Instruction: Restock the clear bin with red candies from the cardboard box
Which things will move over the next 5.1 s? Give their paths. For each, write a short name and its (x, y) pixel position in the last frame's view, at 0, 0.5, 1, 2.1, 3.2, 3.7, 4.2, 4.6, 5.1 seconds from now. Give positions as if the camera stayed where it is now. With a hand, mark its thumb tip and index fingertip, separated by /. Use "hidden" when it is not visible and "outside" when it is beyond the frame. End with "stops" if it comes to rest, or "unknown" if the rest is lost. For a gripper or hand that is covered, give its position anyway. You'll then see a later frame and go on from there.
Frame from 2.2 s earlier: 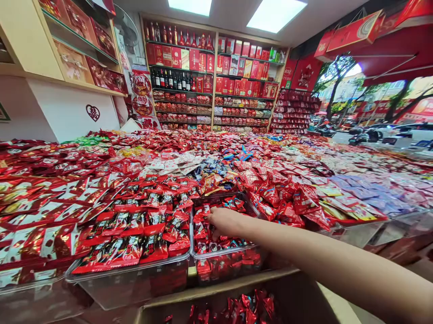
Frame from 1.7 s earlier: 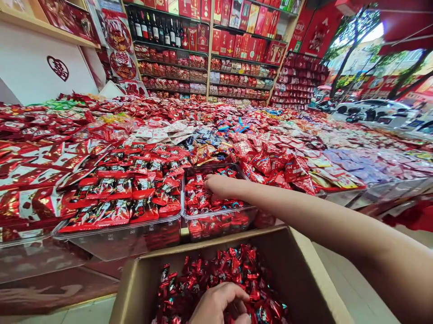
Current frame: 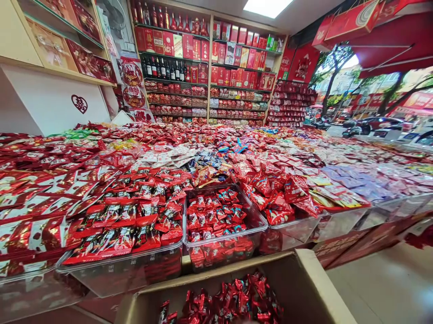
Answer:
red wrapped candy: hidden outside (244, 320) (242, 315) hidden hidden hidden hidden hidden

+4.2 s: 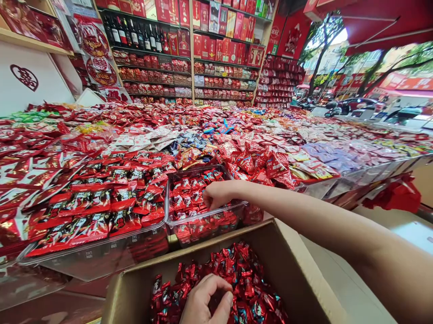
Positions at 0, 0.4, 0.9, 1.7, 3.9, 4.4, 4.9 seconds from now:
right hand: (213, 211)/(209, 210) (217, 216)/(211, 212) (217, 217)/(213, 210) (219, 204)/(216, 202) unknown

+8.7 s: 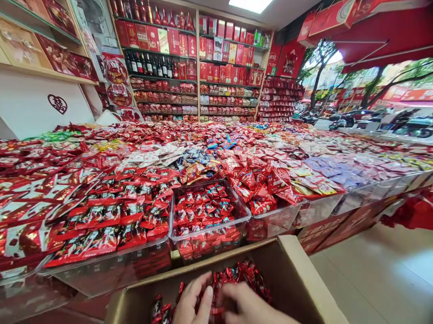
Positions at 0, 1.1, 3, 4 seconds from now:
right hand: (218, 313)/(217, 311) (238, 313)/(225, 308) (201, 233)/(195, 231) (205, 226)/(203, 222)

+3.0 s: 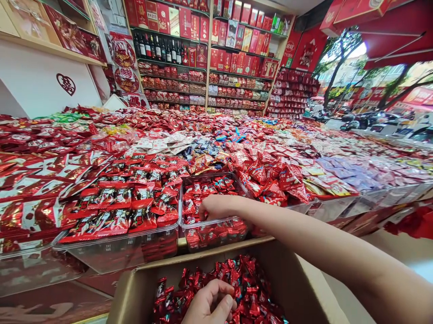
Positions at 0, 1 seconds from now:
left hand: (234, 298)/(234, 295) (235, 310)/(239, 310)
right hand: (208, 224)/(202, 222) (212, 217)/(210, 213)

